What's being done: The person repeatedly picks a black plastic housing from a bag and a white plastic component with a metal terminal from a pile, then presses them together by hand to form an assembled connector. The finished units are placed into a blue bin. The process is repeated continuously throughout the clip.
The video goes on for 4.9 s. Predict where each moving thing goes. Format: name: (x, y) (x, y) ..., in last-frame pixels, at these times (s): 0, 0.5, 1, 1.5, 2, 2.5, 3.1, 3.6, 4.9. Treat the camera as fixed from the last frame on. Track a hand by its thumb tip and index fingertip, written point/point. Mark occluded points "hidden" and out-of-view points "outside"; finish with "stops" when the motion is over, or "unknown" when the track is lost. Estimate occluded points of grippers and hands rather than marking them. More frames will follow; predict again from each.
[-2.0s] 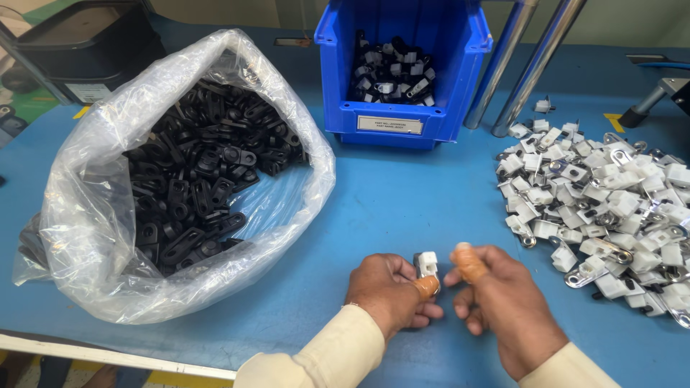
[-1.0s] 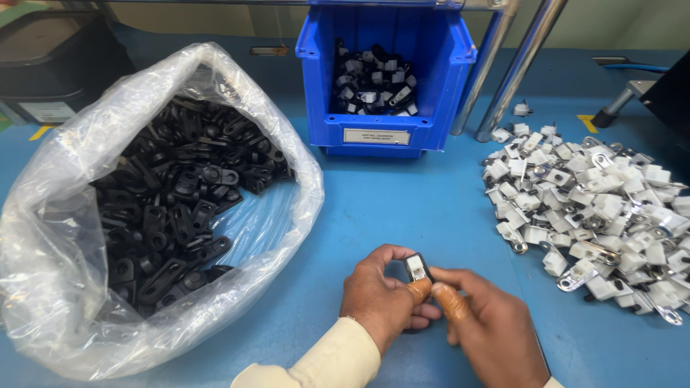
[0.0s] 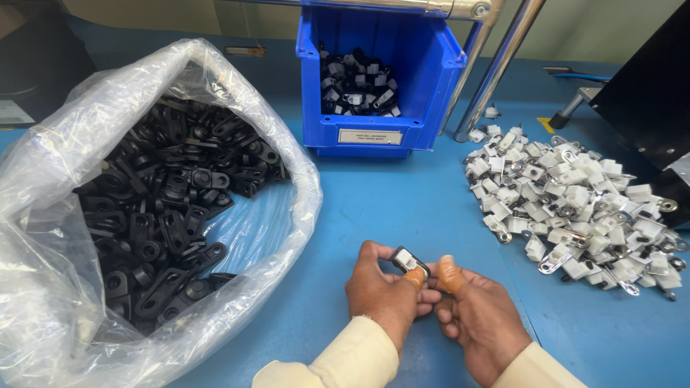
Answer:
black and white connector with metal terminal: (408, 262) (435, 278) (447, 277) (440, 281) (444, 274) (444, 277) (441, 273) (443, 278) (428, 273)
left hand: (419, 272)/(400, 255) (430, 274)/(419, 259) (451, 281)/(431, 284) (444, 290)/(435, 281) (440, 273)/(438, 282) (448, 279)/(436, 285) (443, 271)/(434, 283) (448, 291)/(433, 278) (438, 290)/(422, 268)
right hand: (441, 262)/(431, 281) (452, 272)/(452, 282) (468, 267)/(452, 272) (461, 265)/(454, 271) (459, 264)/(451, 282) (457, 266)/(451, 278) (466, 272)/(448, 277) (462, 273)/(451, 268) (448, 262)/(434, 263)

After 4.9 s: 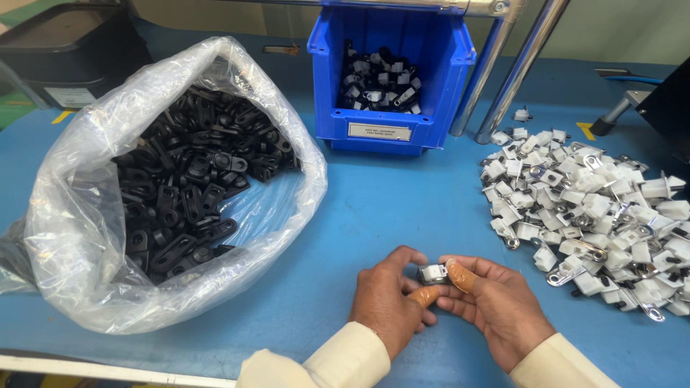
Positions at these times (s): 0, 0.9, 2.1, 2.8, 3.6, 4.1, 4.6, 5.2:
black plastic housing: hidden hidden (280, 188) (286, 166) (358, 279) (359, 277) (361, 293) (428, 295)
white component with metal terminal: hidden hidden hidden (461, 212) (455, 235) (454, 245) (445, 257) (434, 275)
left hand: (439, 291)/(427, 268) (265, 207)/(261, 200) (298, 193)/(285, 183) (285, 176)/(271, 136) (356, 287)/(335, 272) (366, 291)/(349, 275) (365, 287)/(347, 282) (419, 283)/(405, 279)
right hand: (456, 266)/(443, 266) (454, 267)/(452, 256) (511, 225)/(521, 200) (450, 219)/(463, 206) (460, 252)/(466, 232) (455, 248)/(466, 228) (437, 262)/(451, 245) (433, 285)/(438, 268)

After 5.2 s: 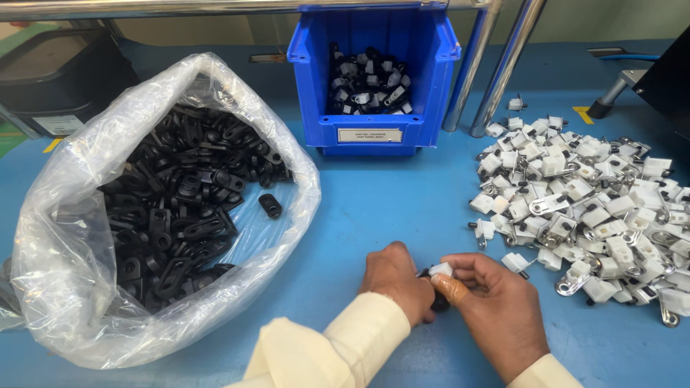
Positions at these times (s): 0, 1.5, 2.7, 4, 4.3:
black plastic housing: (434, 293) (406, 289) (418, 296) (408, 285) (412, 286)
white component with metal terminal: (440, 272) (421, 287) (419, 272) (416, 281) (420, 280)
left hand: (424, 281)/(411, 278) (400, 278)/(405, 291) (416, 282)/(406, 298) (417, 300)/(401, 297) (424, 288)/(412, 300)
right hand: (440, 282)/(443, 264) (417, 295)/(422, 273) (418, 274)/(415, 264) (420, 272)/(418, 280) (419, 271)/(421, 280)

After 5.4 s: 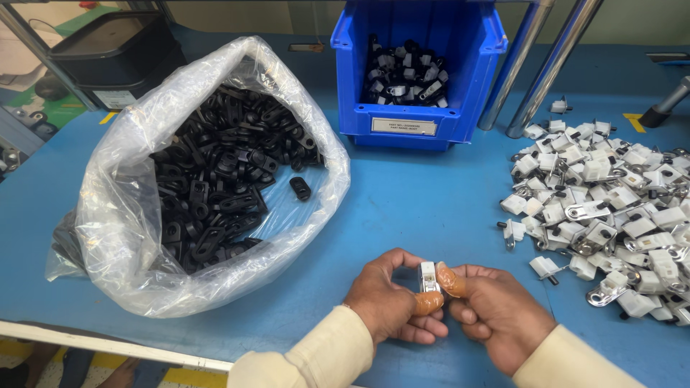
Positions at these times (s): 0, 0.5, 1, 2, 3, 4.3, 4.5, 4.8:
black plastic housing: (423, 280) (426, 276) (427, 272) (432, 263) (441, 276) (449, 258) (450, 257) (452, 267)
white component with metal terminal: (429, 277) (421, 276) (432, 273) (431, 260) (441, 279) (447, 262) (453, 258) (458, 267)
left hand: (437, 296)/(424, 267) (433, 290)/(420, 268) (442, 285)/(427, 261) (441, 271)/(423, 255) (455, 279)/(447, 270) (452, 268)/(449, 259) (450, 262)/(448, 262) (463, 291)/(436, 254)
right hand: (445, 269)/(444, 287) (451, 286)/(443, 283) (454, 277)/(445, 288) (459, 266)/(447, 285) (470, 265)/(458, 272) (471, 255)/(458, 270) (474, 264)/(459, 281) (474, 263)/(466, 266)

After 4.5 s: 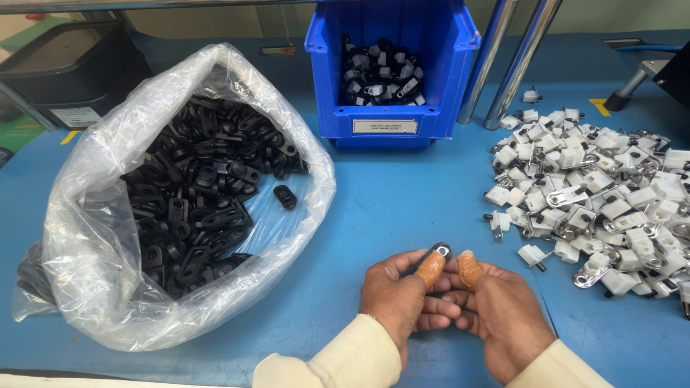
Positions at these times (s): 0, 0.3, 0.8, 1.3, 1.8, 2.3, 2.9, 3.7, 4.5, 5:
black plastic housing: (439, 252) (441, 262) (437, 266) (398, 50) hidden hidden hidden hidden hidden hidden
white component with metal terminal: (442, 253) (447, 262) (438, 262) (388, 52) hidden hidden hidden hidden hidden hidden
black plastic housing: (285, 196) (285, 196) (285, 196) (285, 196) (287, 198) (289, 199) (329, 225) (396, 267) (458, 290) (450, 271)
white component with metal terminal: (532, 255) (532, 255) (532, 255) (531, 254) (530, 252) (559, 274) (531, 283) (482, 265) (472, 271) (466, 270)
left hand: (439, 258)/(437, 258) (454, 286)/(425, 251) (430, 277)/(431, 267) (290, 199)/(286, 201) (309, 182)/(289, 179) (283, 210)/(277, 181) (290, 220)/(288, 205) (395, 242)/(379, 248) (445, 274)/(426, 275) (432, 273)/(431, 283)
right hand: (463, 257)/(449, 275) (462, 256)/(455, 260) (458, 264)/(452, 257) (446, 113)/(439, 121) (535, 254)/(532, 234) (539, 287)/(570, 279) (528, 299)/(536, 267) (476, 269)/(485, 249) (466, 280)/(473, 264) (458, 279)/(468, 260)

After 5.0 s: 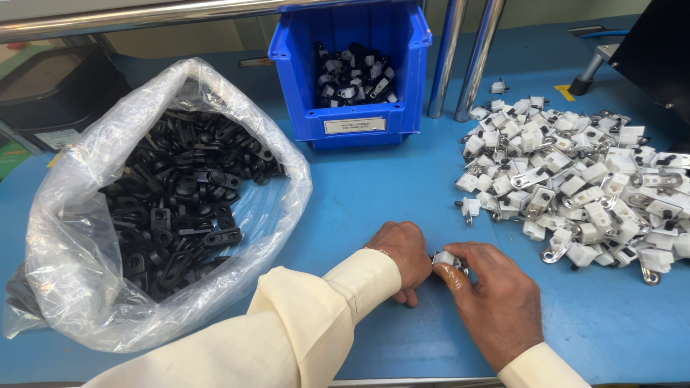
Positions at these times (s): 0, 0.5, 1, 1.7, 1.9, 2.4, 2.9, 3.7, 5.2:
black plastic housing: (430, 262) (429, 266) (427, 262) (431, 273) (428, 274) (427, 272) (421, 266) (418, 273) (424, 269)
white component with metal terminal: (444, 259) (442, 266) (437, 259) (431, 253) (430, 252) (428, 248) (425, 253) hidden (421, 275)
left hand: (417, 266)/(417, 276) (419, 258)/(415, 275) (424, 265)/(414, 265) (431, 268)/(417, 280) (418, 261)/(416, 274) (419, 272)/(406, 274) (432, 267)/(414, 279) (433, 278)/(415, 283) (430, 287)/(416, 268)
right hand: (441, 269)/(450, 250) (438, 276)/(443, 257) (436, 266)/(437, 242) (434, 254)/(429, 246) (430, 252)/(428, 243) (423, 255)/(426, 251) (422, 249)/(425, 255) (418, 259)/(428, 263) (441, 269)/(436, 279)

